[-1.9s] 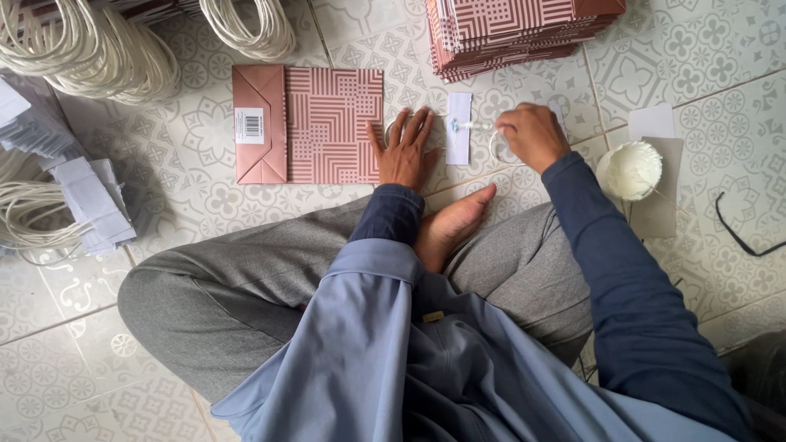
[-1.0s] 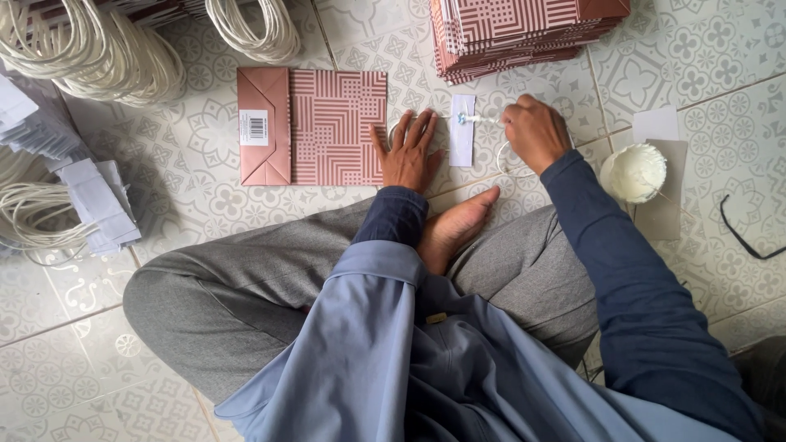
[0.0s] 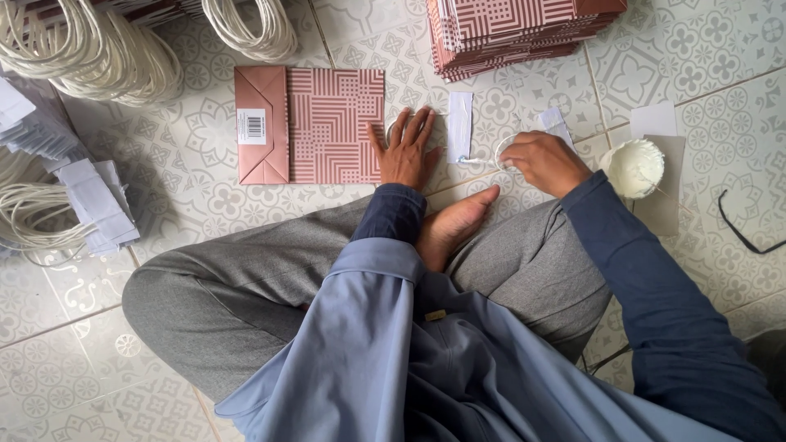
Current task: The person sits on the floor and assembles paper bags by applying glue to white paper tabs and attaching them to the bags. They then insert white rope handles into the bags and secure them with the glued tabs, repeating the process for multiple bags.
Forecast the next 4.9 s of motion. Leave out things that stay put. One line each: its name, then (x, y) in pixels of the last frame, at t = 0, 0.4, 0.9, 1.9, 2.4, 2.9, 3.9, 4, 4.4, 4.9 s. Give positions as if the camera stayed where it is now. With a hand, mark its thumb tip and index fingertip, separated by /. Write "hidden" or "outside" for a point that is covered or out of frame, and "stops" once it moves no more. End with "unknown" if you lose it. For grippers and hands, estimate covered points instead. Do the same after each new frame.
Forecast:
glue brush: (484, 162) (659, 170) (645, 186) (639, 180) stops
white rope handle with paper tab: (451, 126) (451, 127) (457, 121) (528, 102) (450, 116) (433, 147) (400, 141) stops
left hand: (438, 151)/(434, 112) (436, 152)/(433, 114) (455, 146)/(441, 120) (460, 176)/(448, 153) (379, 150)/(343, 112) (355, 146)/(352, 145) (358, 148)/(357, 148) stops
right hand: (507, 160)/(505, 160) (676, 192)/(669, 186) (653, 205)/(654, 205) (529, 116)/(530, 113) (465, 104)/(467, 89) (443, 137)/(440, 127) (407, 118)/(402, 118) stops

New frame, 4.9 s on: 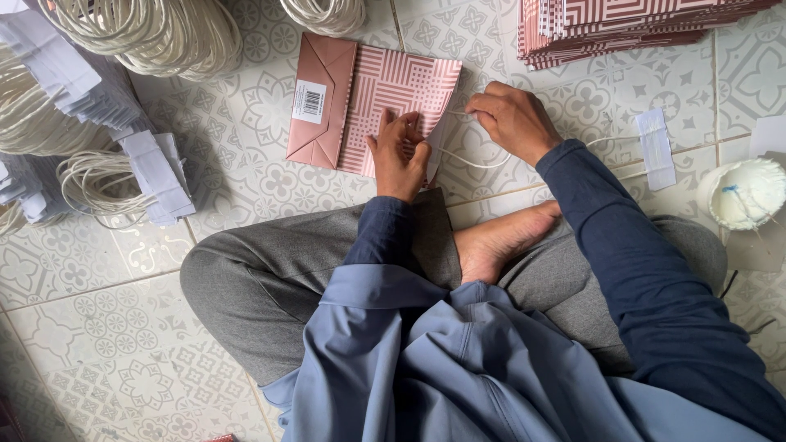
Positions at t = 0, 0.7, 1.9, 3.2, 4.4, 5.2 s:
pink patterned paper bag: (372, 108) (373, 107) (374, 106) (364, 143) (389, 132) (377, 126)
white rope handle with paper tab: (464, 139) (464, 137) (473, 137) (475, 175) (481, 165) (458, 154)
white rope handle with paper tab: (630, 155) (630, 155) (630, 155) (630, 155) (643, 128) (591, 127)
left hand: (423, 147)/(421, 145) (425, 148)/(422, 146) (453, 123)/(457, 83) (411, 141)/(418, 118) (443, 176)/(424, 140) (421, 170)/(420, 137)
right hand: (477, 112)/(472, 112) (478, 111)/(471, 112) (480, 107)/(474, 112) (439, 98)/(437, 90) (672, 161)/(677, 156) (609, 131)/(605, 118)

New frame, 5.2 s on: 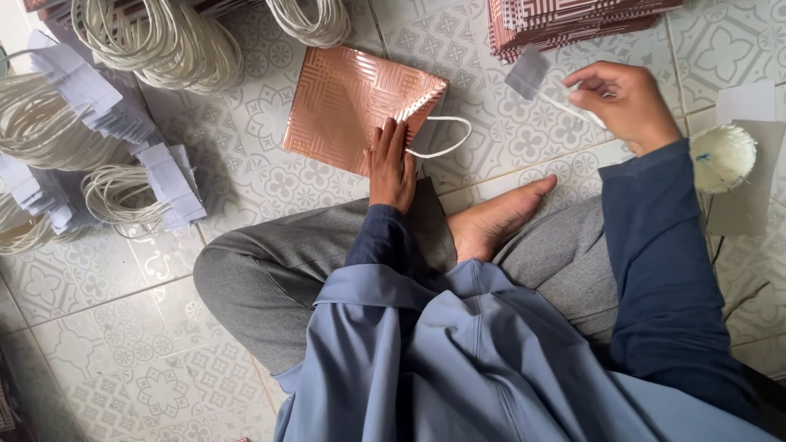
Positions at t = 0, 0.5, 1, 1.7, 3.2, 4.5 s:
white rope handle with paper tab: (438, 136) (433, 134) (436, 132) (448, 135) (458, 139) (456, 140)
white rope handle with paper tab: (555, 96) (461, 139) (457, 142) (457, 142) (461, 143) (463, 145)
left hand: (406, 154)/(402, 123) (406, 149)/(402, 119) (408, 146)/(404, 119) (411, 154)/(405, 120) (431, 90)/(426, 62) (429, 90)/(424, 65)
right hand: (571, 96)/(565, 84) (487, 122)/(478, 118) (472, 117)/(457, 116) (460, 115)/(454, 115) stops

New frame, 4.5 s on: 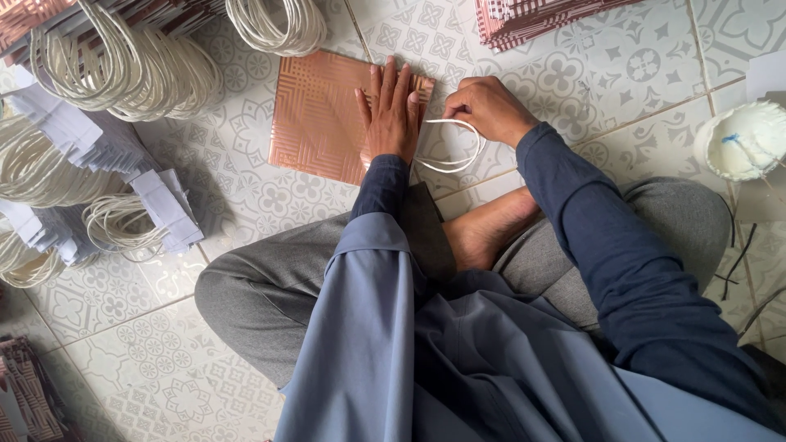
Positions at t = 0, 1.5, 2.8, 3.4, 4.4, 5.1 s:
pink patterned paper bag: (349, 119) (344, 118) (349, 128) (245, 82) outside outside
white rope handle with paper tab: (447, 144) (447, 138) (441, 154) (391, 201) hidden hidden
white rope handle with paper tab: (454, 149) (448, 140) (443, 157) (395, 205) hidden hidden
left hand: (413, 93)/(407, 66) (425, 92)/(411, 58) (367, 182)/(333, 188) (268, 213)/(224, 185) outside outside
right hand: (450, 117)/(448, 119) (446, 109)/(446, 93) (420, 101)/(420, 83) (369, 92)/(361, 40) outside outside

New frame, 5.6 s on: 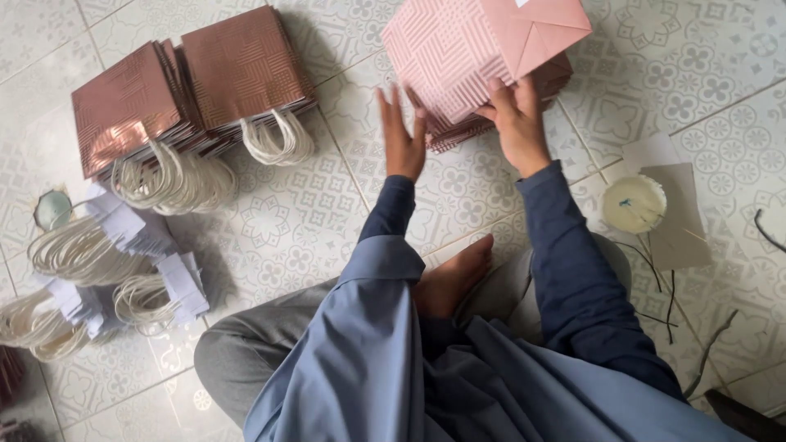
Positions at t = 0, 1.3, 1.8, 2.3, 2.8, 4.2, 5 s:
glue brush: (641, 216) (641, 216) (641, 216) (641, 216) (641, 216) (641, 216) (623, 182)
pink patterned paper bag: (485, 43) (369, 205) stops
white rope handle with paper tab: hidden hidden (174, 294) (177, 289) (166, 301) (568, 191) (530, 172)
white rope handle with paper tab: hidden hidden hidden hidden (161, 306) (512, 177) (489, 162)
left hand: (422, 112)/(392, 86) (268, 283)/(237, 277) (162, 309)/(140, 308) (161, 310)/(145, 311) (139, 329)/(126, 330) (546, 200)/(526, 180) (524, 198)/(519, 158)
right hand: (495, 82)/(497, 62) (292, 211)/(277, 202) (202, 299)/(203, 272) (200, 302)/(201, 274) (193, 303)/(188, 273) (672, 245)/(701, 238) (653, 182)/(645, 178)

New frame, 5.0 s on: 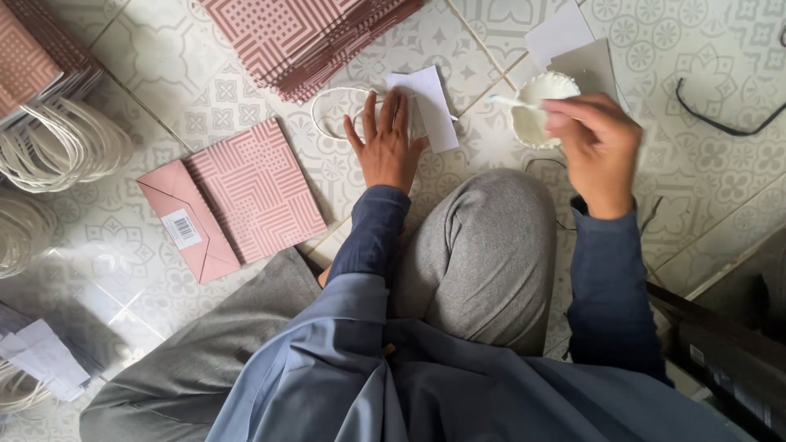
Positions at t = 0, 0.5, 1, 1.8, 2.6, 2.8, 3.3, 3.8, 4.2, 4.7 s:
glue brush: (526, 106) (447, 102) (443, 77) (448, 91) (474, 91) (503, 65) (406, 110) (402, 88) (411, 97) (418, 130)
white rope handle with paper tab: (420, 110) (426, 113) (425, 117) (426, 118) (424, 119) (466, 73) (477, 58) stops
white rope handle with paper tab: (366, 112) (369, 112) (370, 117) (370, 116) (378, 120) (355, 121) (383, 127) (381, 128) (381, 128) (382, 120)
left hand: (422, 143)/(402, 95) (423, 144)/(404, 99) (424, 146)/(405, 104) (424, 145)/(406, 102) (374, 118)/(374, 122) (410, 69)/(400, 39) (376, 146)/(362, 107) (379, 145)/(363, 108) (380, 146)/(361, 109) (388, 141)/(358, 109)
right hand: (556, 110)/(546, 108) (451, 100)/(443, 100) (440, 68)/(438, 70) (459, 95)/(450, 98) (508, 83)/(501, 85) (547, 62)/(537, 64) (411, 88)/(409, 89) (415, 68)/(409, 66) (430, 86)/(428, 85) (446, 135)/(443, 139)

